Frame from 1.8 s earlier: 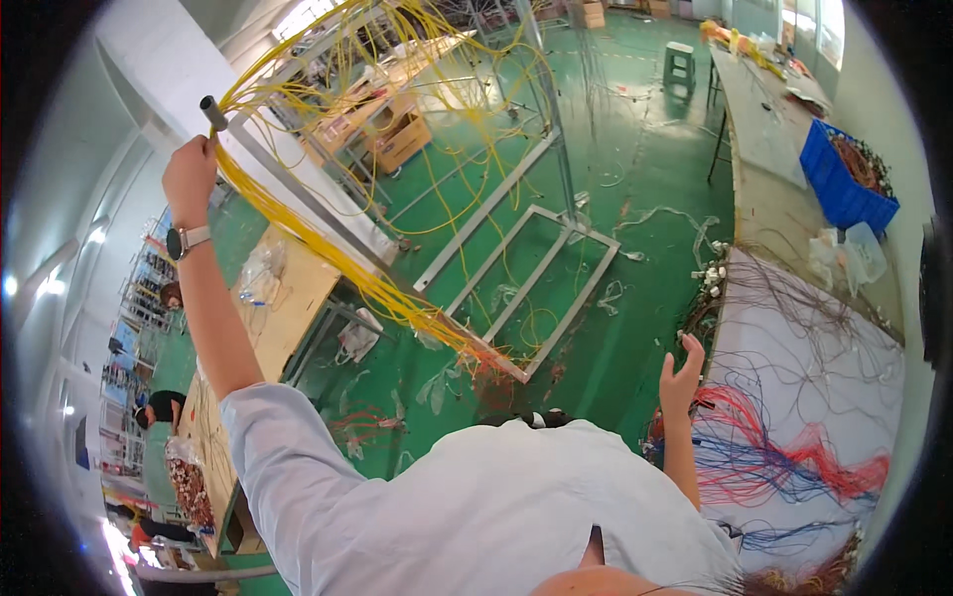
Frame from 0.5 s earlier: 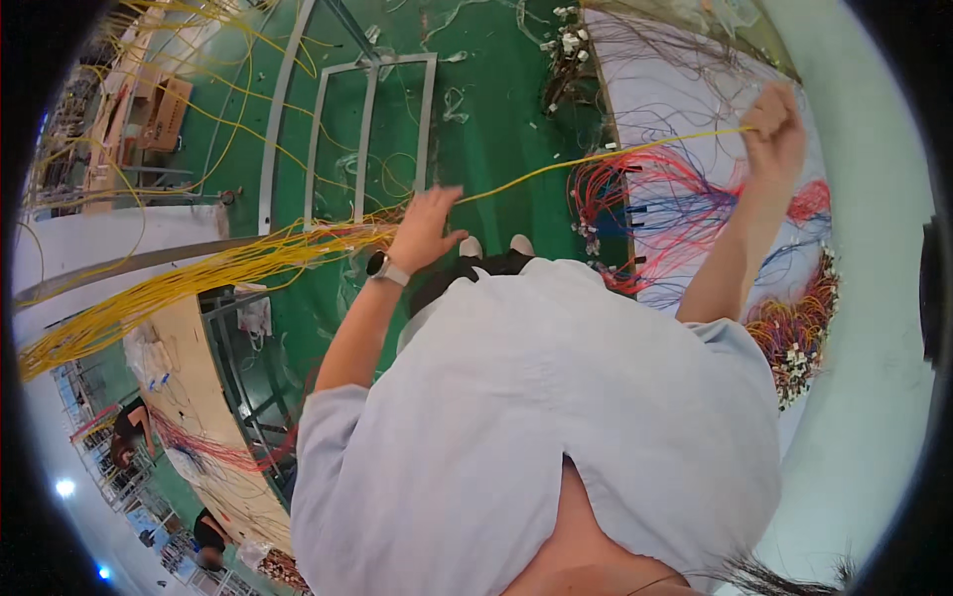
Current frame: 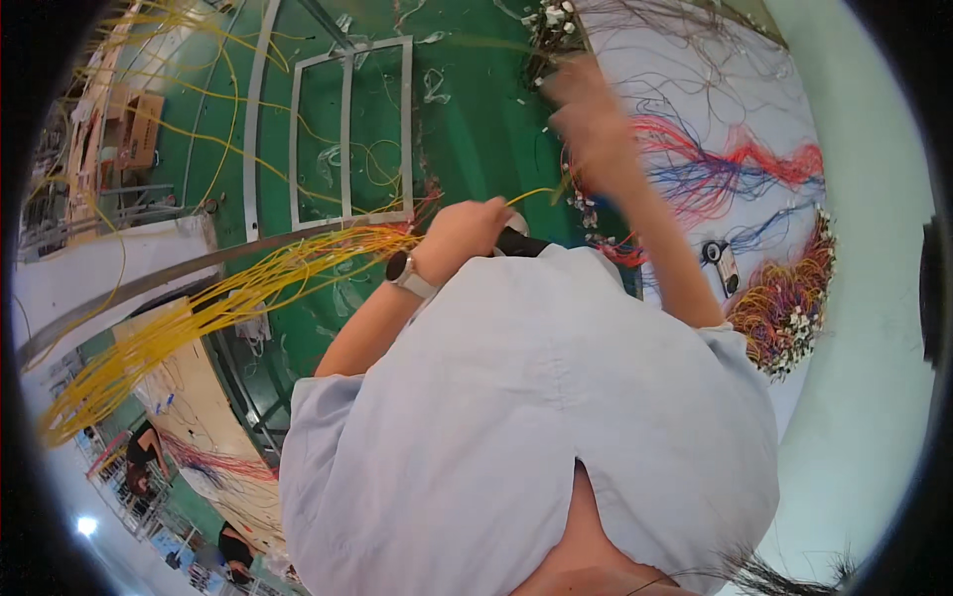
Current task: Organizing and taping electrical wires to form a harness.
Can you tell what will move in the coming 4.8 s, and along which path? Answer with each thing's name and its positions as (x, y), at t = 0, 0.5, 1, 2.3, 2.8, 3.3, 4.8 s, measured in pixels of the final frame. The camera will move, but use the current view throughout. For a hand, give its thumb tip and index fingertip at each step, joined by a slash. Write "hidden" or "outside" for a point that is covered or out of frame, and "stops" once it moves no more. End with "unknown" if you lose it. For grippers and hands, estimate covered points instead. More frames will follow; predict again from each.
yellow wire harness strand: (533, 194) (514, 171) (552, 138) (614, 87) (579, 168) (537, 177) (521, 113)
left hand: (492, 219)/(490, 216) (421, 227)/(425, 228) (406, 167)/(407, 182) (387, 190)/(396, 183) (492, 184)/(499, 199) (534, 173)/(540, 172) (505, 136)/(498, 136)
right hand: (574, 121)/(566, 100) (555, 171)/(566, 168) (692, 129)/(694, 140) (719, 73)/(699, 78) (645, 177)/(638, 201) (533, 181)/(520, 160) (547, 101)/(539, 106)

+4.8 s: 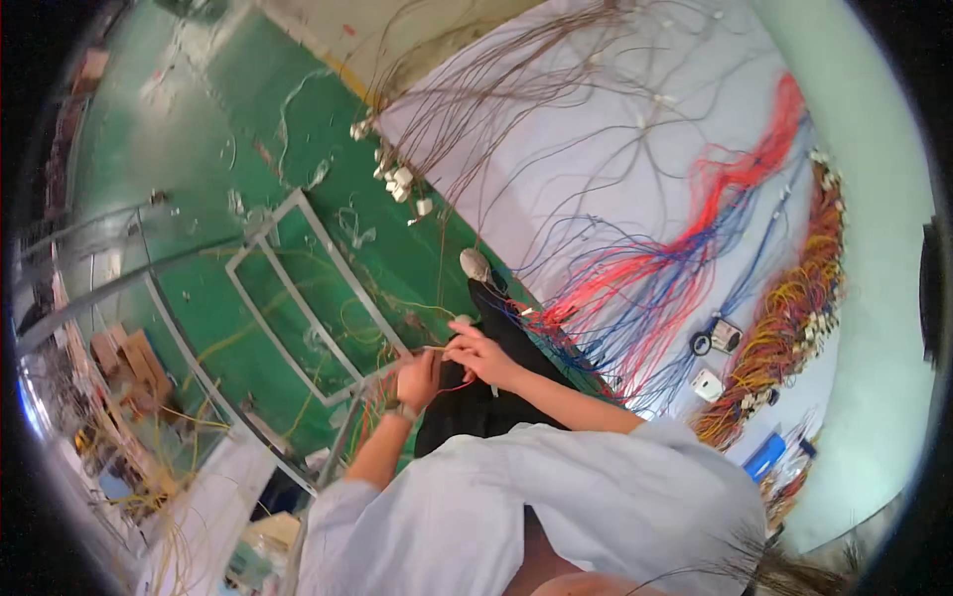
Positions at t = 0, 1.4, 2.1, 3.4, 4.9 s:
yellow wire harness strand: (438, 346) (374, 528) (277, 437) (463, 524) (487, 584)
white connector with brown wires: hidden (347, 520) (232, 428) (387, 490) (375, 570)
left hand: (439, 361)/(433, 359) (377, 517)/(373, 518) (273, 424)/(274, 422) (401, 498)/(405, 498) (346, 569)/(389, 566)
right hand: (452, 352)/(448, 355) (399, 544)/(395, 531) (776, 405)/(777, 393) (557, 457)/(545, 467) (522, 580)/(515, 574)

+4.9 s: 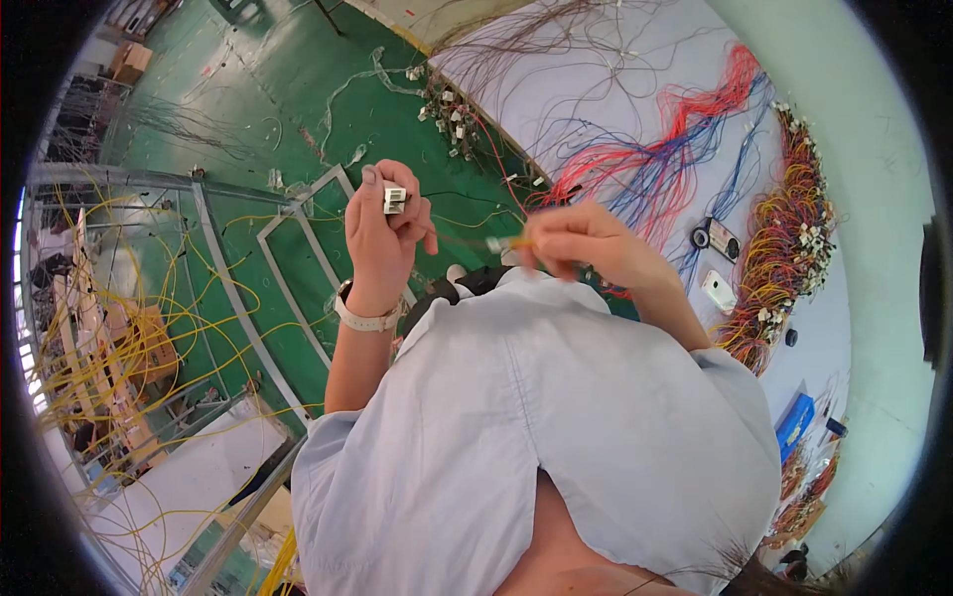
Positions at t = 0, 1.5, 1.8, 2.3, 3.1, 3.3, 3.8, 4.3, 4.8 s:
yellow wire harness strand: (515, 243) (427, 212) (485, 152) (473, 214) (496, 191) (489, 169) (400, 282) (450, 255) (406, 187)
white connector with brown wires: (393, 198) (412, 205) (454, 145) (448, 215) (471, 182) (463, 151) (111, 388) (427, 255) (148, 310)
left hand: (369, 168)/(412, 188) (406, 174)/(429, 202) (403, 251)/(381, 212) outside outside (453, 177)/(438, 121) (106, 386)/(126, 399) (434, 257)/(449, 250) (161, 287)/(170, 281)
right hand: (556, 233)/(548, 250) (461, 221)/(435, 207) (491, 163)/(487, 156) (481, 220)/(476, 212) (497, 194)/(484, 197) (498, 181)/(479, 176) (515, 262)/(510, 254) (466, 251)/(466, 244) (601, 176)/(599, 190)

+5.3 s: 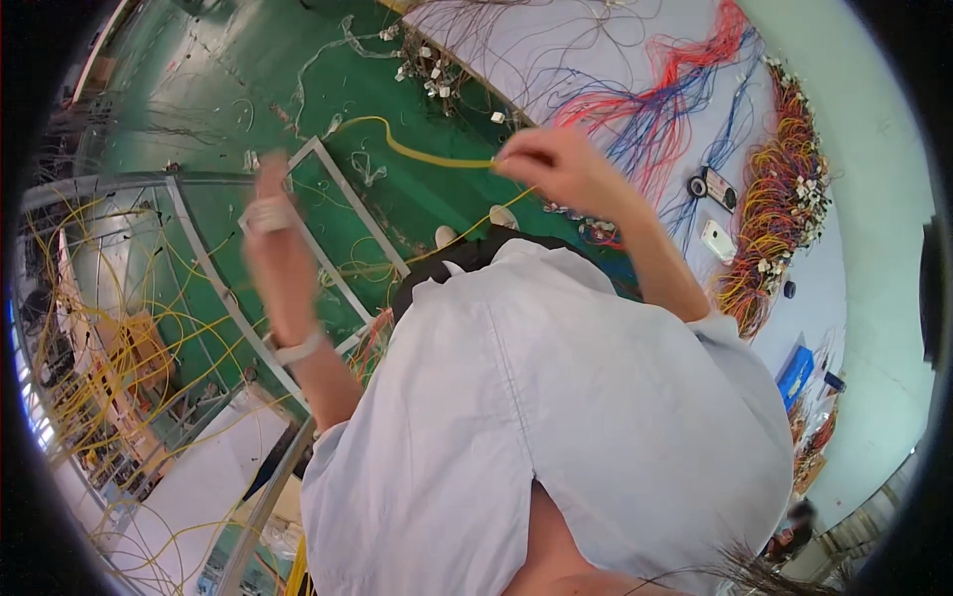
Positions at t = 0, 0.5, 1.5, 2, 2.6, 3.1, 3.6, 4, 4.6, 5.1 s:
yellow wire harness strand: (417, 155) (419, 141) (492, 102) (439, 94) (512, 117) (499, 133) (487, 136) (494, 118) (468, 145) (466, 155)
white connector with brown wires: (261, 219) (198, 206) (364, 109) (351, 134) (491, 153) (471, 151) (463, 160) (412, 154) (429, 140) (417, 155)
left hand: (280, 205)/(274, 180) (222, 191)/(231, 187) (392, 118)/(394, 120) (362, 126)/(344, 129) (522, 159)/(523, 141) (500, 151)/(493, 158) (493, 160)/(487, 161) (431, 150)/(444, 145) (433, 161)/(460, 167) (411, 149)/(452, 148)
right hand: (517, 166)/(514, 161) (629, 117)/(630, 132) (607, 130)/(604, 146) (618, 110)/(610, 124) (516, 118)/(495, 125) (528, 152)/(524, 131) (497, 151)/(504, 152) (499, 126)/(492, 139) (478, 148)/(476, 170) (474, 156)/(475, 177)

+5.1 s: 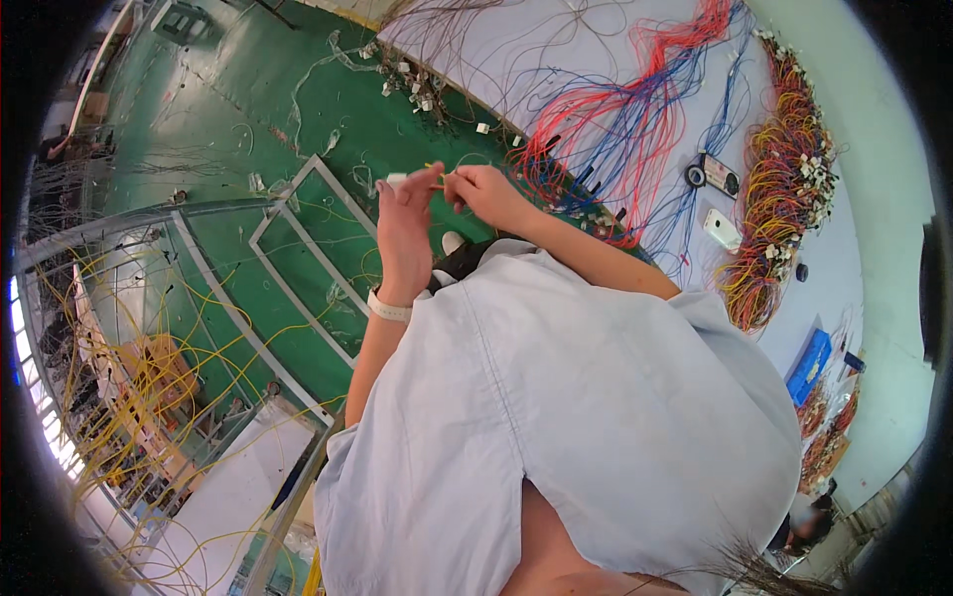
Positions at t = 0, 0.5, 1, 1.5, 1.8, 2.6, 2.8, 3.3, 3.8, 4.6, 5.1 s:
yellow wire harness strand: (441, 177) (439, 184) (436, 196) (460, 186) (440, 212) (457, 181) (431, 184) (406, 184) (422, 182) (436, 198) (433, 197)
white connector with brown wires: (396, 180) (418, 167) (440, 155) (449, 212) (455, 249) (459, 214) (436, 205) (418, 204) (440, 201) (444, 233) (456, 232)
black electrical tape roll: (694, 174) (694, 174) (694, 174) (694, 174) (694, 174) (694, 174) (694, 174) (683, 171) (490, 136) (447, 206) (447, 210)
left hand: (383, 181)/(425, 173) (422, 178)/(463, 185) (413, 171)/(424, 183) (461, 200)/(459, 209) (436, 201)/(448, 219) (438, 193)/(439, 214) (412, 195)/(418, 208) (391, 199)/(404, 210) (411, 197)/(426, 209) (427, 220)/(428, 219) (421, 215)/(438, 225)
right hand: (451, 175)/(456, 196) (440, 188)/(456, 204) (453, 218)/(455, 230) (466, 195)/(471, 173) (456, 214)/(441, 199) (478, 153)/(474, 157) (580, 134)/(577, 131) (670, 165)/(675, 180) (518, 111)/(473, 133) (454, 186)/(447, 202) (448, 202)/(430, 208)

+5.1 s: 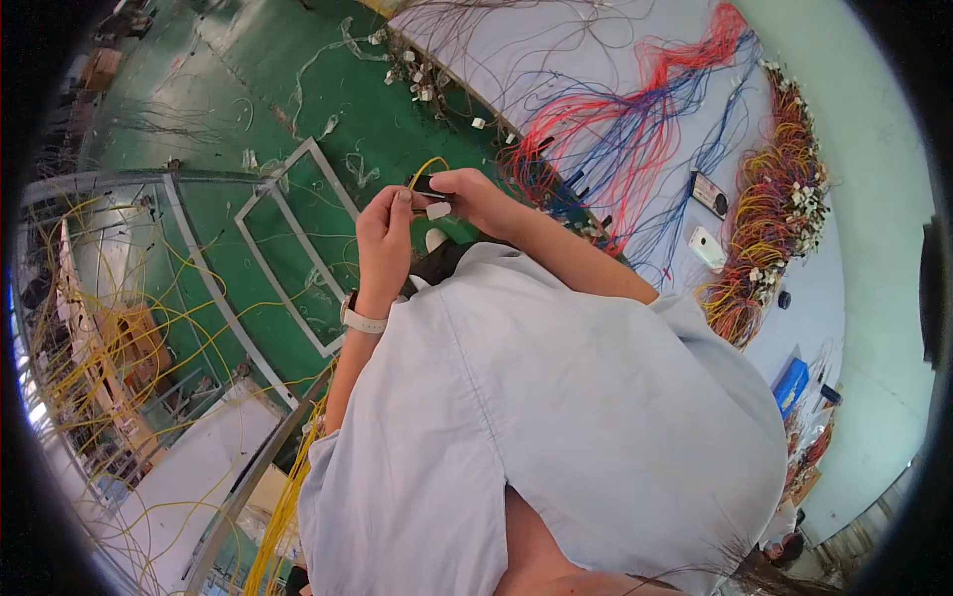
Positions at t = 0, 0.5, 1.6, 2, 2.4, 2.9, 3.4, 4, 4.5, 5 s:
yellow wire harness strand: (420, 173) (408, 179) (414, 167) (417, 157) (422, 171) (428, 155) (449, 221) (433, 138) (407, 170) (399, 165)
white connector with brown wires: (438, 210) (429, 222) (431, 222) (431, 223) (412, 217) (436, 212) (435, 199) (434, 183) (408, 148) (336, 184)
black electrical tape roll: (432, 186) (422, 196) (393, 212) (393, 171) (415, 198) (403, 178) (474, 245) (649, 158) stops
left hand: (405, 189)/(421, 202) (393, 200)/(409, 214) (383, 202)/(390, 200) (392, 197)/(410, 205) (396, 204)/(397, 206) (411, 199)/(414, 200) (419, 236)/(431, 232) (415, 150)/(426, 174) (401, 168)/(395, 156) (360, 188)/(373, 178)
right hand: (434, 182)/(415, 188) (430, 195)/(406, 182) (437, 193)/(405, 145) (442, 188)/(408, 135) (425, 216)/(394, 173) (407, 181)/(389, 169) (505, 257)/(516, 274) (466, 137)/(455, 103) (410, 170)/(402, 186) (400, 191)/(410, 218)

